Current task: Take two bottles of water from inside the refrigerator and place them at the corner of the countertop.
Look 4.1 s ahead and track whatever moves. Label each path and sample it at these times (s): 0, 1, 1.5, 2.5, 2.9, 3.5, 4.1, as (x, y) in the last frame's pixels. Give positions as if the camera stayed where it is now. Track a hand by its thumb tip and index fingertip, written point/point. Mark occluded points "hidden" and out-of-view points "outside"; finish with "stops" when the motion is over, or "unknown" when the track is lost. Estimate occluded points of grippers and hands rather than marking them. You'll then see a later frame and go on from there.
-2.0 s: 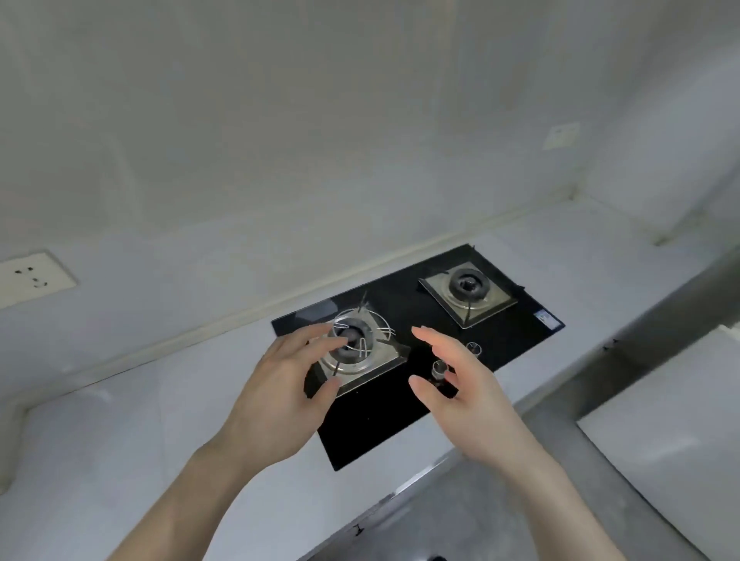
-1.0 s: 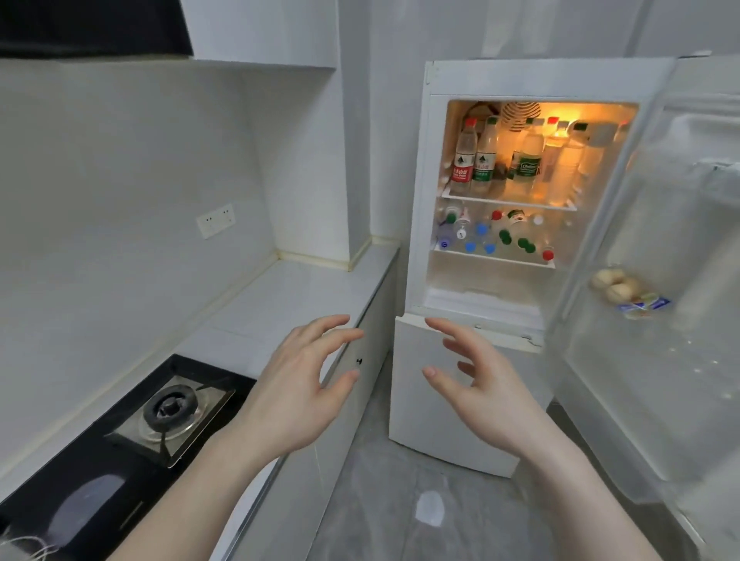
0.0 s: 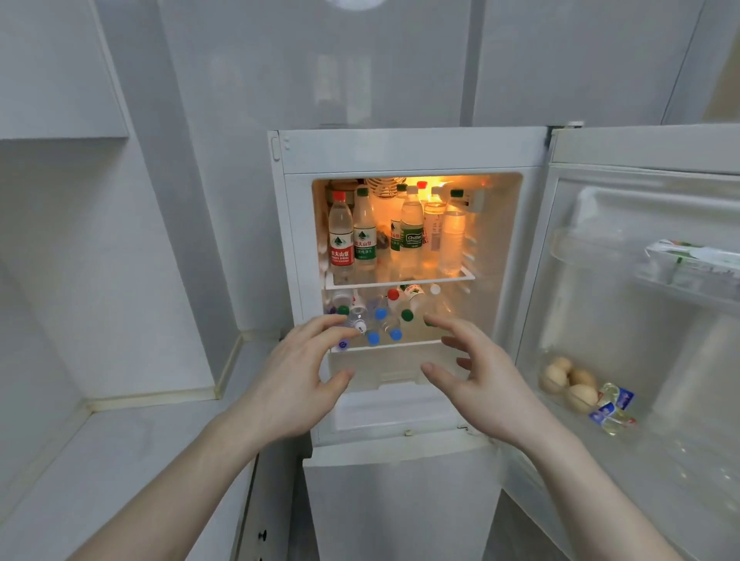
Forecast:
red-capped water bottle with red label: (341, 237) (341, 237) (343, 235) (356, 238) (360, 251) (284, 396) outside
green-capped clear water bottle without label: (453, 234) (453, 234) (455, 221) (408, 240) (412, 252) (335, 329) (226, 450)
left hand: (352, 366)/(362, 326) (398, 251)/(398, 227) (356, 217)/(347, 190) (369, 218)/(364, 211) (371, 234)/(367, 219) (290, 352)/(283, 337) (159, 546)/(131, 533)
right hand: (426, 362)/(425, 313) (435, 246)/(462, 215) (436, 229)/(466, 215) (401, 254)/(419, 230) (397, 257)/(415, 236) (324, 349)/(326, 314) (228, 477)/(212, 440)

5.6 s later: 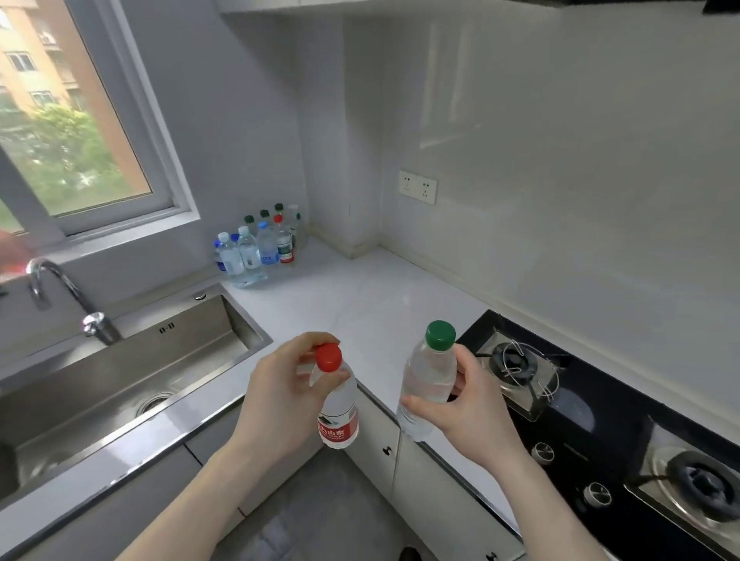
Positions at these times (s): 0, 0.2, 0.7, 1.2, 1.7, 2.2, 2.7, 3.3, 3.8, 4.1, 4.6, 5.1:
red-capped water bottle with red label: (335, 400) (317, 368) (327, 274) (317, 258) (299, 257) (288, 251) (294, 230) (292, 222) (292, 220) (288, 215) (288, 216) (284, 210)
green-capped clear water bottle without label: (427, 383) (397, 350) (382, 268) (372, 253) (351, 257) (328, 254) (324, 249) (327, 244) (315, 230) (309, 223) (303, 217) (300, 212)
left hand: (344, 370)/(340, 347) (324, 344)/(318, 320) (324, 268)/(319, 249) (315, 253)/(310, 239) (302, 256)/(296, 245) (296, 253)/(294, 243) (296, 229)/(296, 224) (290, 218)/(294, 211) (286, 217)/(294, 208) (281, 211)/(289, 212) (284, 214)/(290, 213) (289, 223)/(292, 203)
right hand: (407, 404)/(424, 366) (379, 367)/(395, 336) (366, 282)/(378, 259) (358, 266)/(368, 245) (342, 267)/(351, 254) (322, 264)/(330, 252) (320, 256)/(327, 247) (326, 247)/(332, 239) (313, 229)/(319, 222) (309, 224)/(312, 217) (304, 219)/(305, 211) (308, 226)/(311, 211)

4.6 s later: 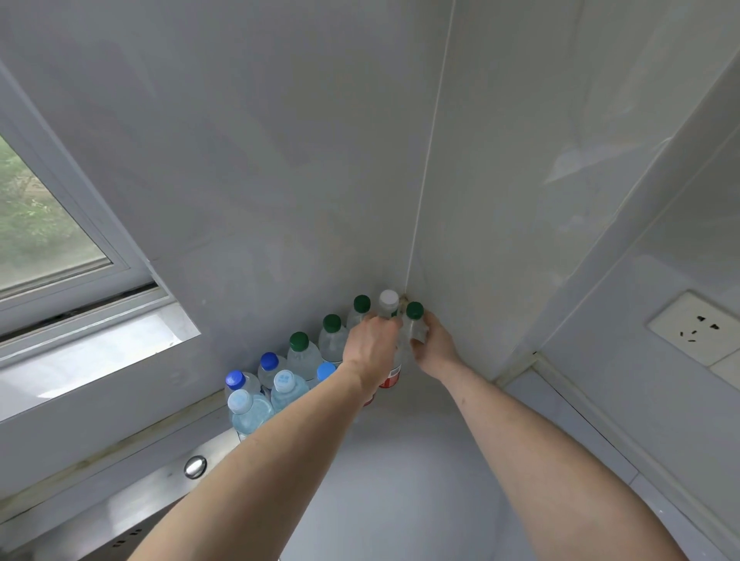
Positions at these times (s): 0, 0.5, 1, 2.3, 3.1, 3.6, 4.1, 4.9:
left hand: (377, 338)/(390, 335) (385, 354)/(396, 308) (355, 502)/(372, 456) unknown
right hand: (414, 339)/(415, 311) (426, 377)/(433, 332) (446, 519)/(445, 460) unknown

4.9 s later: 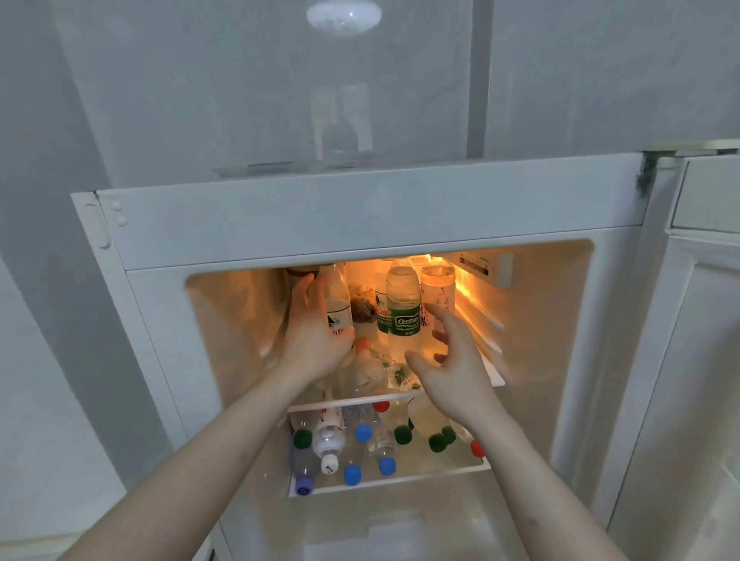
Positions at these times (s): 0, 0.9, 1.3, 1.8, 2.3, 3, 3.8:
green-capped water bottle with green and white label: (335, 311) (335, 316) (325, 319) (322, 348) (207, 475) hidden hidden
white-capped water bottle with dark green label: (404, 309) (393, 303) (387, 310) (411, 351) (349, 440) outside hidden
left hand: (354, 327)/(325, 275) (350, 298)/(319, 278) (340, 320)/(310, 298) (338, 350)/(312, 322) (229, 481)/(193, 426) unknown
right hand: (405, 350)/(426, 300) (380, 294)/(403, 264) (365, 316)/(392, 282) (383, 352)/(409, 317) (318, 431)/(343, 370) unknown

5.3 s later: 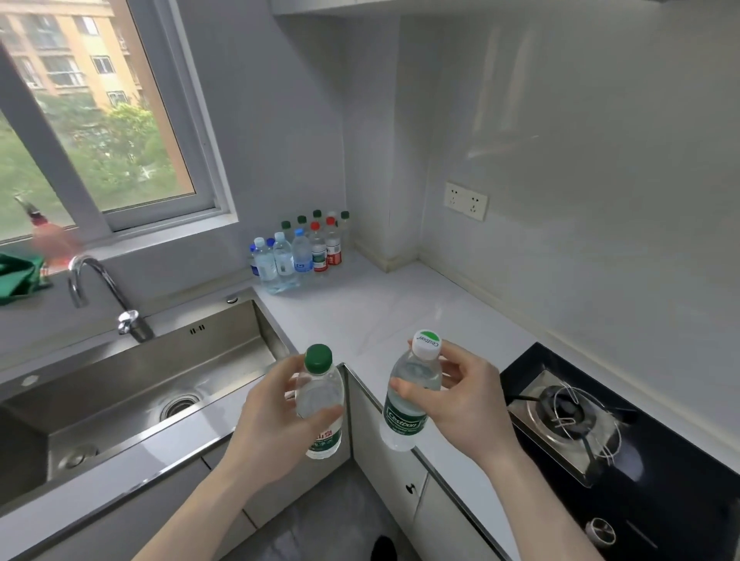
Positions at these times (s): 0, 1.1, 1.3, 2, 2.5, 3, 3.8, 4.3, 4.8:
green-capped water bottle with green and white label: (320, 404) (296, 291) (290, 284) (276, 279) (273, 276) (271, 272) stops
white-capped water bottle with dark green label: (412, 392) (371, 278) (361, 269) (323, 269) (311, 276) (294, 268) (287, 267) stops
left hand: (337, 410)/(325, 364) (306, 283)/(296, 265) (298, 275)/(289, 257) (279, 268)/(273, 257) (275, 264)/(268, 256) (269, 257)/(265, 244) (261, 253)/(262, 236) (289, 249)/(296, 239) (373, 281)/(388, 270)
right hand: (395, 387)/(409, 357) (358, 264)/(367, 252) (346, 254)/(356, 244) (308, 258)/(314, 248) (295, 261)/(300, 254) (283, 253)/(288, 248) (288, 252)/(293, 239) (323, 252)/(326, 234) (406, 291)/(425, 263)

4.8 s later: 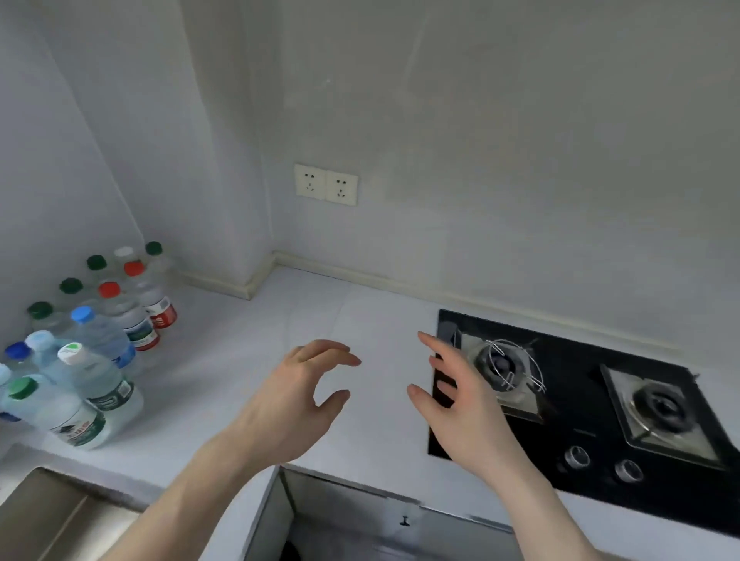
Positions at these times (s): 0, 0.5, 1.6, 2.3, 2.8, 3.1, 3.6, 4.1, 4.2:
left hand: (344, 388)/(359, 360) outside unknown
right hand: (411, 385)/(418, 332) outside unknown

